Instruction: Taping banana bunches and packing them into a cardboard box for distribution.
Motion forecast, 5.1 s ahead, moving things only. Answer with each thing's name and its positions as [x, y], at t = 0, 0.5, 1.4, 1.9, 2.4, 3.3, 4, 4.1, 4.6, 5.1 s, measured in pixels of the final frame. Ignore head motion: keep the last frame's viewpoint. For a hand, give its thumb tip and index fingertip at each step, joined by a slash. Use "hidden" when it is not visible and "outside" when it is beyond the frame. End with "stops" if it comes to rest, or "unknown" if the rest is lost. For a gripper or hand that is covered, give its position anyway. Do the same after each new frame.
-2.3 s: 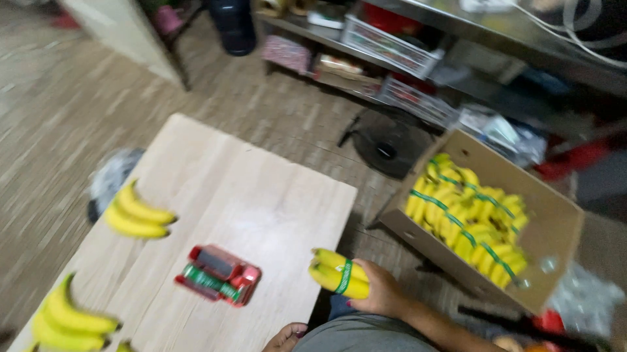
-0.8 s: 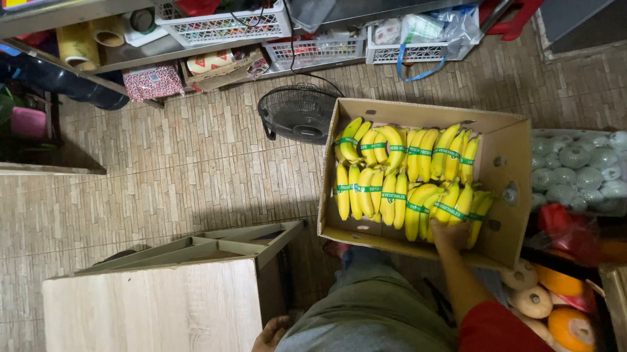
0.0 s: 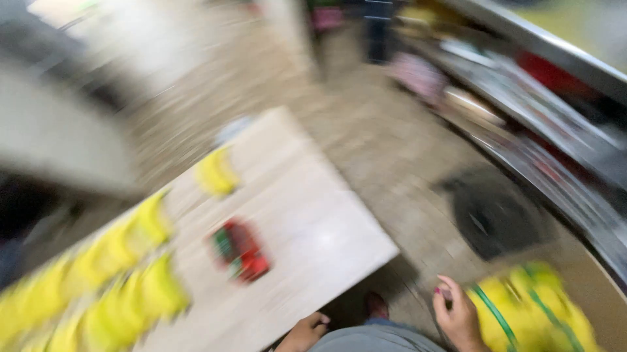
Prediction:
yellow and greenish banana pair: [163, 287] [163, 287] [180, 281] [169, 292] [161, 298] [139, 310] [145, 321] [144, 322] [170, 337] [258, 309]
red tape dispenser with green tape: [240, 250] [240, 250] [240, 250] [240, 250] [240, 250] [240, 250] [240, 250] [240, 250] [240, 250] [218, 262]
left hand: [325, 327]/[329, 321] outside [166, 297]/[151, 287] [149, 300]/[154, 287] [152, 298]/[156, 284] [123, 307]/[130, 298] [123, 307]/[127, 300] [124, 310]/[128, 302] [154, 321]/[161, 311] [211, 286]/[219, 283]
right hand: [438, 294]/[440, 277] [320, 272]/[312, 262] [188, 287]/[209, 275] [172, 299]/[185, 272] [167, 305]/[166, 279] [149, 338]/[153, 291] [153, 350]/[170, 310] [151, 351]/[166, 318] outside/[187, 330] [274, 333]/[266, 294]

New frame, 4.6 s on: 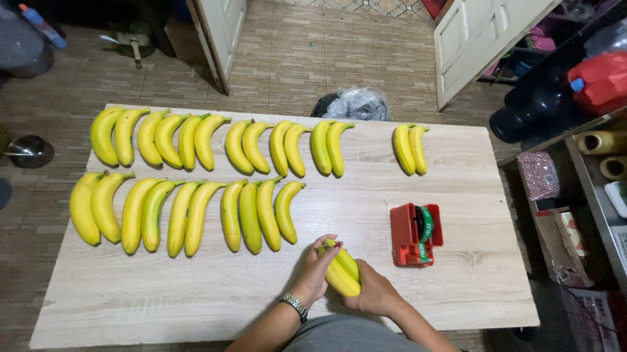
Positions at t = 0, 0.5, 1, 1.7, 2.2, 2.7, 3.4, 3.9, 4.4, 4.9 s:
yellow and greenish banana pair: [342, 270] [417, 295] [409, 287] [409, 288] [418, 287] [418, 296] [424, 306] [420, 308] [418, 308] [432, 315]
left hand: [341, 247]/[337, 238] [404, 250]/[406, 251] [416, 246]/[413, 249] outside outside [421, 296]/[417, 304] [422, 277]/[423, 279] [430, 280]/[426, 282] [425, 283]/[423, 285] [444, 288]/[445, 283]
right hand: [343, 304]/[349, 271] [433, 328]/[425, 286] [429, 310]/[416, 274] [435, 314]/[424, 275] [443, 317]/[430, 278] [452, 333]/[429, 289] [452, 330]/[432, 285] [446, 333]/[427, 284] [441, 328]/[422, 286] [445, 323]/[438, 287]

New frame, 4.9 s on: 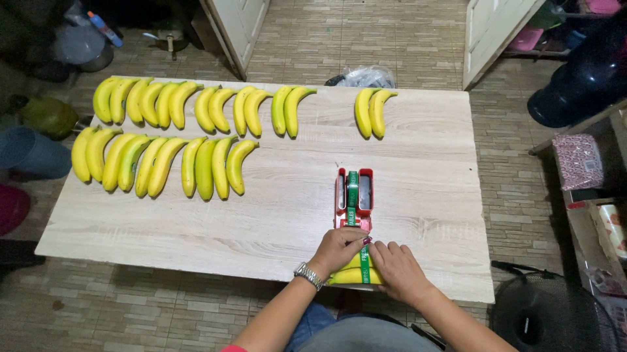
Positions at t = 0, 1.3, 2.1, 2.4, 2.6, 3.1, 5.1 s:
yellow and greenish banana pair: [357, 271] [356, 277] [408, 244] [448, 283] [457, 321] outside outside
left hand: [364, 242]/[369, 238] [363, 249]/[354, 259] [373, 298]/[379, 294] [370, 300]/[377, 299] [367, 296]/[374, 298] [391, 305]/[401, 311] unknown
right hand: [380, 286]/[370, 246] [382, 283]/[368, 246] [405, 276]/[412, 233] [433, 309]/[448, 280] [438, 338]/[460, 320] outside outside

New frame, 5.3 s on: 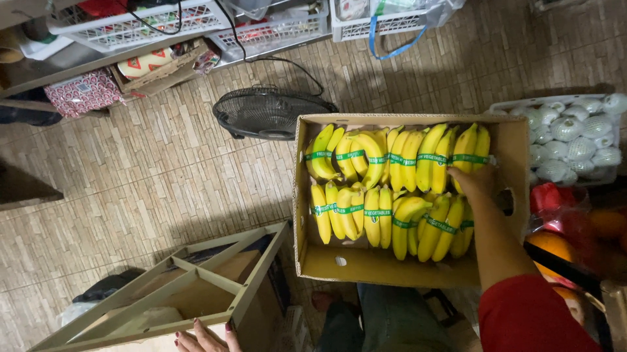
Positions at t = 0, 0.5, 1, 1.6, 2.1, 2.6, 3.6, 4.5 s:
taped banana pair: [373, 157] [373, 157] [369, 149] [371, 152] [374, 153] [340, 162] [338, 154] [338, 165]
right hand: [447, 170]/[467, 162] [453, 168]/[476, 156] [362, 162]/[389, 144] [370, 162]/[380, 148] [379, 154]/[378, 139] [347, 164]/[350, 164] [346, 158]/[357, 156] [370, 236]/[365, 218]

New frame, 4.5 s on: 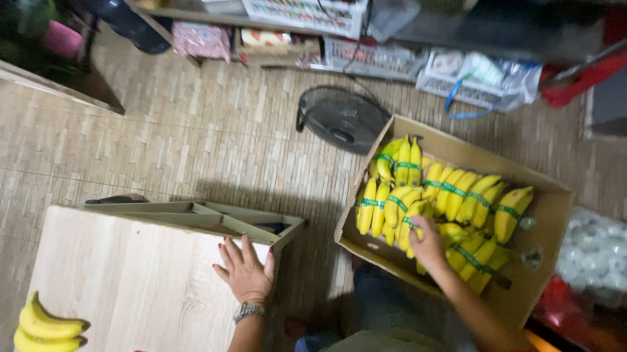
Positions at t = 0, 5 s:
left hand: [271, 251]/[244, 235] outside
right hand: [412, 231]/[412, 216] [209, 335]/[202, 330]

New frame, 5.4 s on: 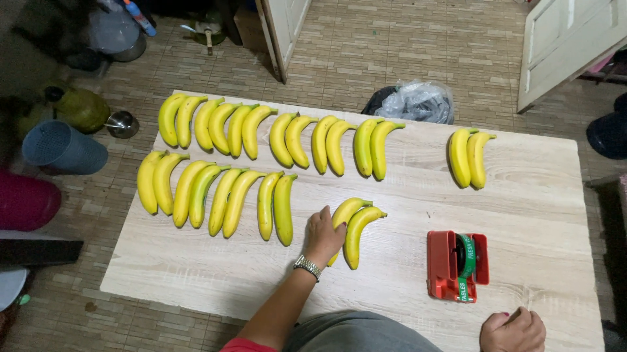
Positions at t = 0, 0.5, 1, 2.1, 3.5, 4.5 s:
yellow banana pair with sticker: [350, 230] [350, 228] [358, 221] [344, 264] [372, 274] [364, 270]
left hand: [343, 223]/[327, 207] [340, 226]/[338, 217] [372, 233]/[339, 200] [339, 248]/[366, 219] [368, 254]/[356, 247] [373, 265]/[366, 250]
right hand: [508, 315]/[525, 309] [507, 315]/[524, 309] [506, 316]/[525, 309] [493, 313]/[514, 306] [393, 278]/[388, 267] [349, 304]/[372, 263]

